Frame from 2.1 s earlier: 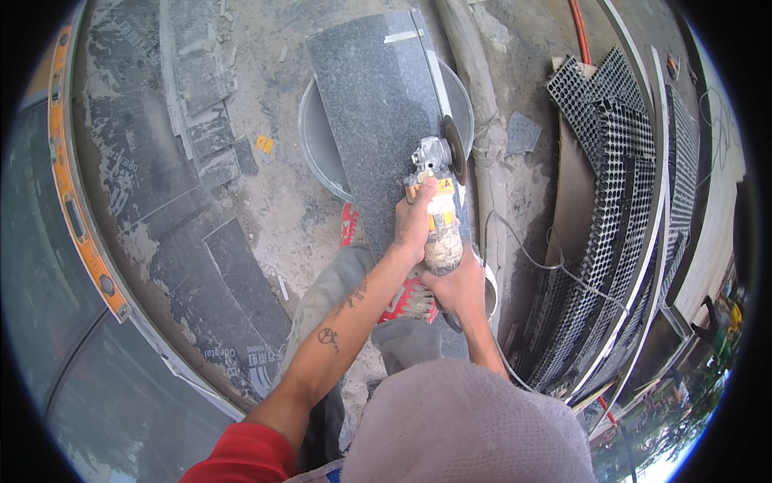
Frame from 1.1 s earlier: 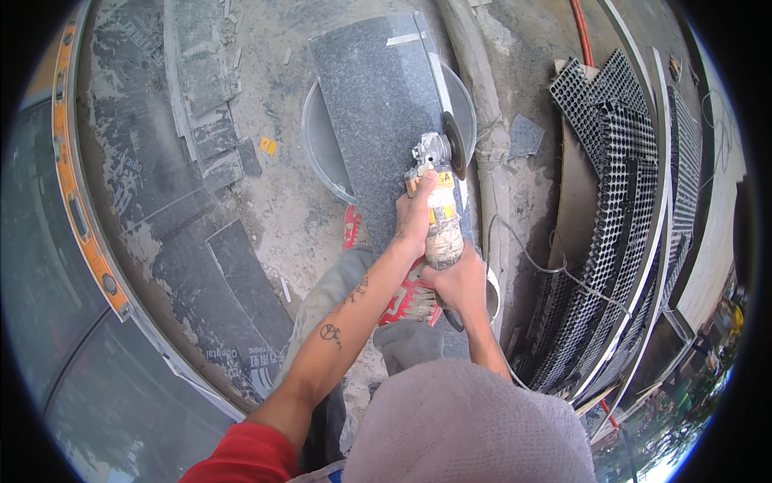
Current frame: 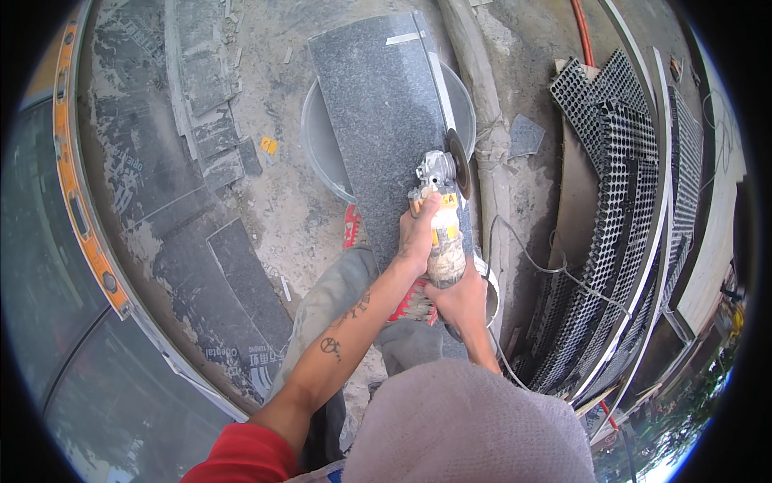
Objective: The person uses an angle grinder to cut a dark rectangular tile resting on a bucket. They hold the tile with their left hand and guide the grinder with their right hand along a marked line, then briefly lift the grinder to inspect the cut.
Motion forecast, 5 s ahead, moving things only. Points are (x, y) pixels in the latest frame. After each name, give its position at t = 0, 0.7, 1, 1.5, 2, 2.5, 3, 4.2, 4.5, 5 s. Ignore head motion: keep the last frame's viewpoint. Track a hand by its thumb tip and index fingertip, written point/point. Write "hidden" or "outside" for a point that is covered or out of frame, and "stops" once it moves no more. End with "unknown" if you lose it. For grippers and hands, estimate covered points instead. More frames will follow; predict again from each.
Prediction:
angle grinder: (444, 222) (444, 215) (444, 219) (445, 223) (444, 214) (446, 224) (443, 218) (444, 219) (445, 214) (346, 176)
grey power cord: (516, 378) (516, 378) (516, 378) (516, 378) (516, 378) (516, 378) (516, 378) (516, 378) (516, 378) (470, 333)
left hand: (436, 195)/(444, 201) (434, 188)/(444, 197) (435, 192)/(443, 200) (434, 195)/(445, 204) (433, 187)/(442, 195) (436, 198)/(445, 206) (433, 190)/(444, 200) (433, 192)/(444, 203) (430, 185)/(446, 196) (283, 119)/(347, 135)
right hand: (430, 286)/(454, 264) (429, 281)/(453, 259) (429, 284)/(454, 262) (432, 286)/(453, 266) (429, 280)/(453, 260) (432, 287)/(454, 266) (430, 284)/(453, 263) (430, 284)/(452, 264) (428, 283)/(455, 260) (455, 310)/(451, 311)

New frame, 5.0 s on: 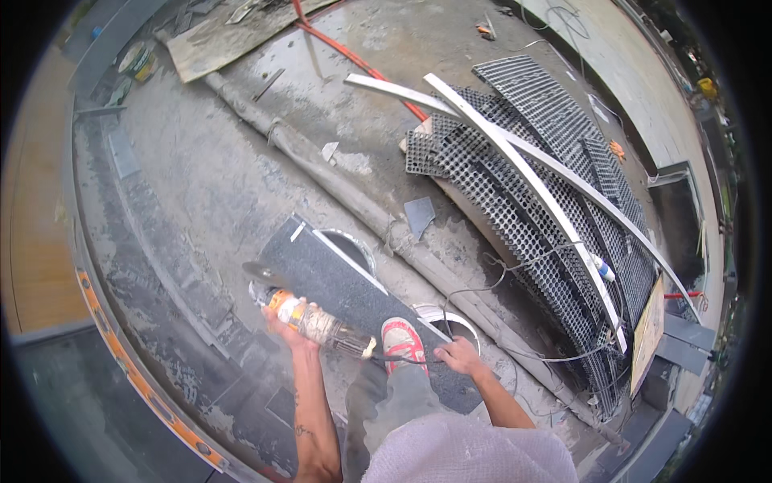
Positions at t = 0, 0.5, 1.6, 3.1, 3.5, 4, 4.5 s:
angle grinder: (308, 320) hidden (295, 429) (385, 427) (375, 384) (385, 338) (361, 314)
grey power cord: (444, 357) (539, 348) (553, 464) (532, 429) (478, 360) (494, 387) (481, 401)
left hand: (262, 310)/(295, 301) (183, 303)/(217, 282) (216, 419)/(269, 403) (327, 426)/(364, 405) (326, 376)/(356, 357) (343, 330)/(366, 314) (309, 302)/(338, 281)
right hand: (437, 351)/(441, 354) (533, 339)/(534, 343) (562, 450)/(567, 445) (522, 427)/(538, 422) (470, 360)/(468, 351) (446, 402)/(454, 388) (470, 416)/(482, 411)

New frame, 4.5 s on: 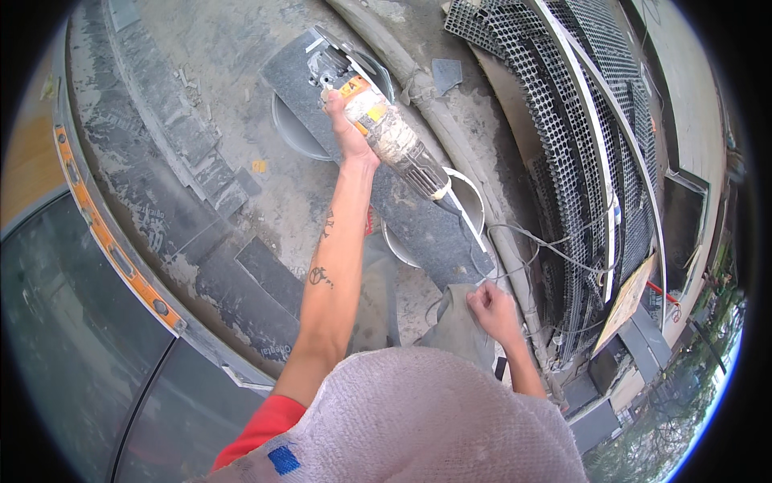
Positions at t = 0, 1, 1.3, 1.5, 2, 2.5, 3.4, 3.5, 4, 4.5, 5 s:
angle grinder: (380, 126) (364, 158) (378, 168) (387, 170) (398, 154) (402, 150) (394, 149) stops
grey power cord: (480, 285) (485, 284) (515, 279) (545, 241) (518, 225) stops
left hand: (321, 95)/(360, 86) (299, 131)/(343, 120) (322, 141)/(356, 134) (351, 136)/(375, 132) (373, 129)/(390, 128) stops
right hand: (468, 298)/(480, 296) (477, 281)/(485, 286) (514, 285)/(521, 287) (538, 260)/(543, 237) (408, 195)/(418, 170) (411, 194)/(421, 168) (402, 190)/(413, 172) stops

